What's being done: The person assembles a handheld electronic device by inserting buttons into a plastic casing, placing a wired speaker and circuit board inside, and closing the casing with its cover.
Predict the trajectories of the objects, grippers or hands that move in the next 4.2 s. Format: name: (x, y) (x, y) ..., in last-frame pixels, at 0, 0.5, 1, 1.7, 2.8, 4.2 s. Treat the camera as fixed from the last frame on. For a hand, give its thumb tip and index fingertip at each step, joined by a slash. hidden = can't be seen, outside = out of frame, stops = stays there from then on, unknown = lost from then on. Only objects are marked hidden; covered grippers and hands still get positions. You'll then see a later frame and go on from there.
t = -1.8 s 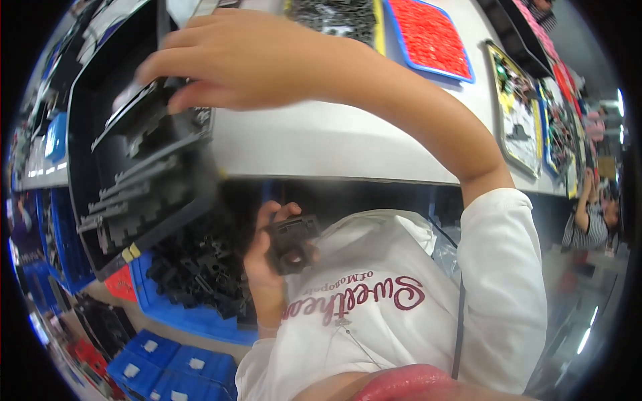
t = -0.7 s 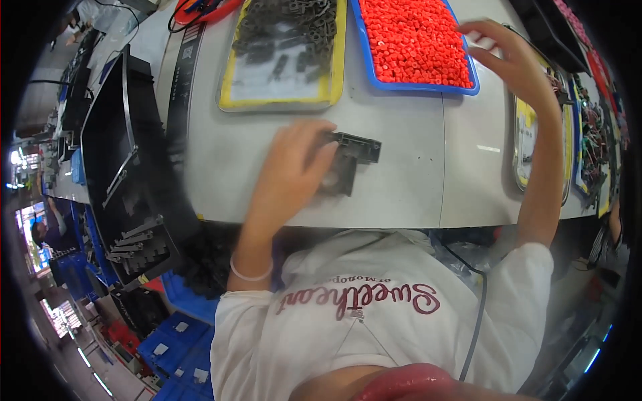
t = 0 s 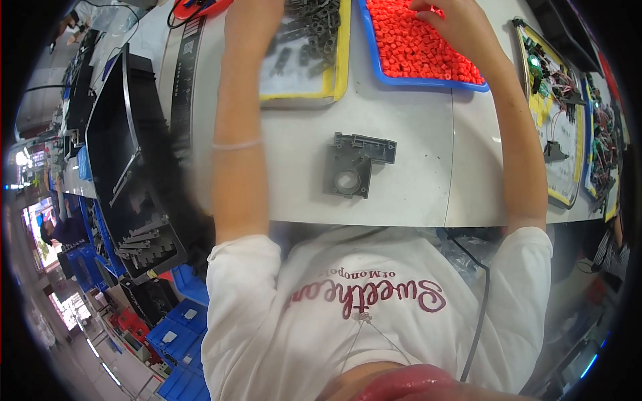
right hand: (426, 14)/(422, 10) (428, 14)/(430, 6) outside outside outside (419, 19)/(419, 22)

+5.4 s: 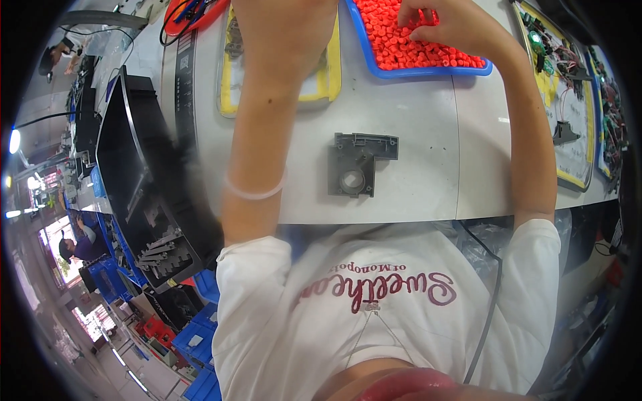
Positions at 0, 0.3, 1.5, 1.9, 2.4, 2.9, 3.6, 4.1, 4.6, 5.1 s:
black plastic casing with round hole: (359, 162) (359, 162) (359, 162) (359, 162) (359, 162) (359, 162) (325, 193) (325, 223) (324, 243) (324, 256)
small black button holder: hidden hidden outside outside outside (404, 76) (363, 185) (377, 206) (373, 226) (368, 230)
small red button: hidden hidden outside outside outside hidden hidden (372, 205) (370, 224) (366, 230)
small red button: hidden hidden hidden outside outside hidden hidden (383, 208) hidden hidden
left hand: outside outside outside outside outside (376, 26)/outside (305, 220)/(289, 148) (308, 221)/(329, 169) (343, 255)/(318, 192) (348, 267)/(337, 222)
right hand: (409, 28)/(401, 17) (409, 34)/(400, 24) outside outside outside outside (370, 184)/(362, 161) (380, 213)/(370, 196) (381, 227)/(374, 225) (384, 244)/(367, 231)

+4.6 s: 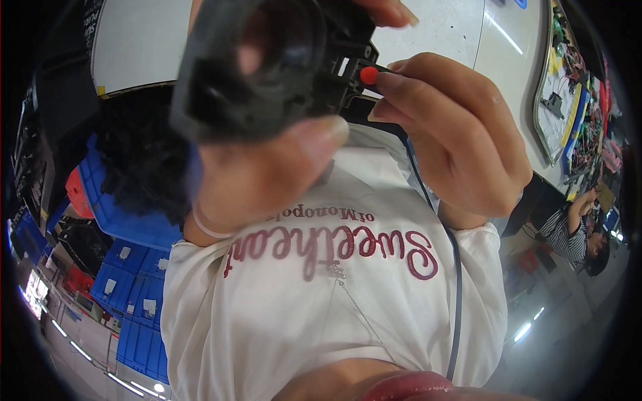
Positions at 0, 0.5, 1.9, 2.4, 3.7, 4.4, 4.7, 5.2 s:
black plastic casing with round hole: (286, 70) (284, 93) (258, 7) (287, 17) (336, 27) (352, 55) (355, 66) (354, 51)
small black button holder: (373, 78) (368, 81) (289, 28) (332, 51) (428, 56) hidden hidden hidden
small red button: (368, 75) (363, 80) (286, 28) (324, 50) (419, 52) (412, 55) (410, 57) (407, 58)
small red button: hidden hidden (297, 31) (340, 54) (436, 59) hidden hidden hidden
wired circuit board with green speaker: hidden hidden (597, 98) hidden (478, 64) (438, 68) (430, 63) (435, 65)
long dark gray plastic cover: hidden hidden (567, 76) (552, 146) (187, 34) (257, 101) (254, 111) (254, 74)
left hand: (319, 114)/outside (317, 148)/outside (223, 65)/outside (242, 106)/outside (305, 79)/outside (380, 124)/(378, 13) (368, 124)/(385, 30) (378, 129)/(417, 47)
right hand: (378, 91)/(391, 68) (382, 120)/(377, 74) (602, 100)/(600, 86) unknown

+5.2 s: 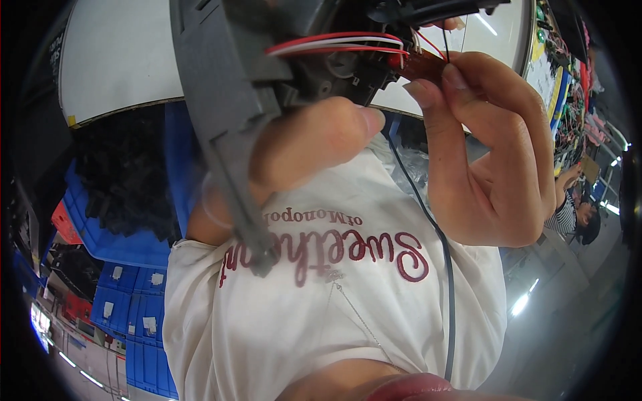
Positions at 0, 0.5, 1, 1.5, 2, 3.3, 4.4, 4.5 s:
black plastic casing with round hole: (341, 60) (342, 71) (331, 72) (325, 64) (333, 75) (295, 60) (288, 95) (290, 96)
small red button: (395, 61) (391, 60) (387, 59) (382, 58) (385, 64) hidden hidden hidden
wired circuit board with green speaker: (425, 68) (410, 64) (420, 75) (435, 63) (416, 69) (372, 50) (388, 58) (388, 60)
long dark gray plastic cover: (229, 90) (232, 90) (224, 85) (227, 86) (234, 104) (180, 108) (183, 180) (185, 179)
left hand: (367, 138)/(405, 48) (362, 137)/(403, 41) (289, 148)/(385, 9) (328, 122)/(353, 60) (349, 137)/(357, 21) (301, 157)/outside (319, 141)/(297, 67) (318, 140)/(295, 70)
right hand: (416, 72)/(450, 79) (405, 69)/(432, 73) (408, 83)/(442, 82) (447, 83)/(470, 76) (420, 79)/(447, 69) (380, 69)/(405, 44) (386, 70)/(421, 74) (387, 69)/(421, 73)

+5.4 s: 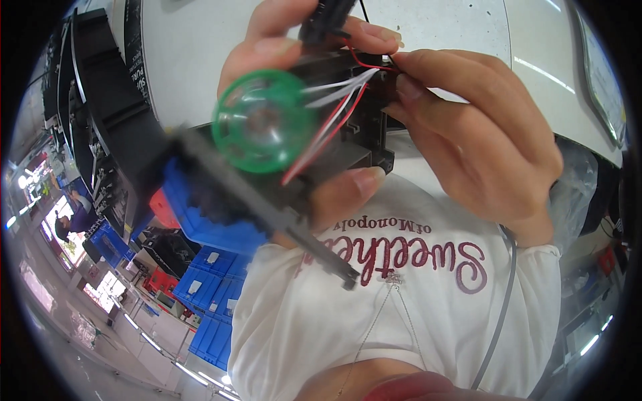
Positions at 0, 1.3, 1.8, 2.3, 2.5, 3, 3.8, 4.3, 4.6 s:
black plastic casing with round hole: (336, 120) (406, 138) (407, 175) (402, 156) (393, 119) (343, 107) (356, 116) (332, 130) (339, 118)
small black button holder: hidden (413, 66) (435, 106) (438, 89) (465, 52) (442, 83) (430, 94) (419, 104) (425, 93)
wired circuit board with green speaker: (386, 80) (414, 80) (420, 117) (424, 103) (439, 63) (416, 72) (418, 75) (405, 83) (405, 83)
long dark gray plastic cover: (261, 206) (424, 215) (370, 252) (357, 242) (344, 225) (254, 170) (254, 165) (245, 190) (247, 181)
left hand: (367, 196)/(230, 61) (330, 31)/(439, 35) (320, 30)/(419, 43) (288, 14)/(408, 29) (254, 63)/(347, 49) (316, 86)/outside (275, 132)/(263, 20) (320, 115)/(276, 2) (295, 99)/(285, 24)
right hand: (405, 90)/(422, 92) (429, 97)/(409, 38) (435, 123)/(398, 75) (429, 126)/(406, 73) (418, 84)/(420, 15) (409, 99)/(421, 32) (421, 93)/(437, 38) (382, 117)/(387, 50) (390, 133)/(399, 47)

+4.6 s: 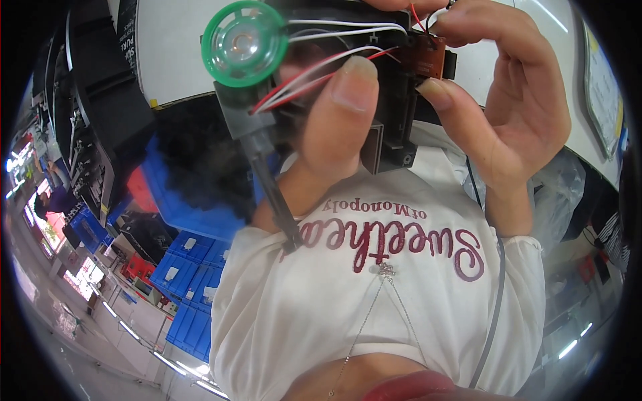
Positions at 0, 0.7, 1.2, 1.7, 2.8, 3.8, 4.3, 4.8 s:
black plastic casing with round hole: (361, 75) (353, 84) (436, 65) (459, 59) (391, 31) (378, 25) (387, 17) (389, 18)
wired circuit board with green speaker: (425, 57) (414, 57) (473, 16) (414, 19) (330, 9) (325, 8) outside (314, 3)
long dark gray plastic cover: (251, 130) (244, 126) (342, 150) (475, 164) (471, 97) (512, 69) (507, 85) (499, 88)
left hand: (334, 37)/outside (340, 74)/(358, 16) (414, 118)/outside outside outside outside outside outside
right hand: (403, 104)/(426, 24) (429, 50)/(423, 17) (486, 12)/outside (559, 57)/(534, 2) (485, 113)/(477, 67) (462, 83)/(475, 78) (448, 90)/(457, 80) (444, 95)/(452, 84)

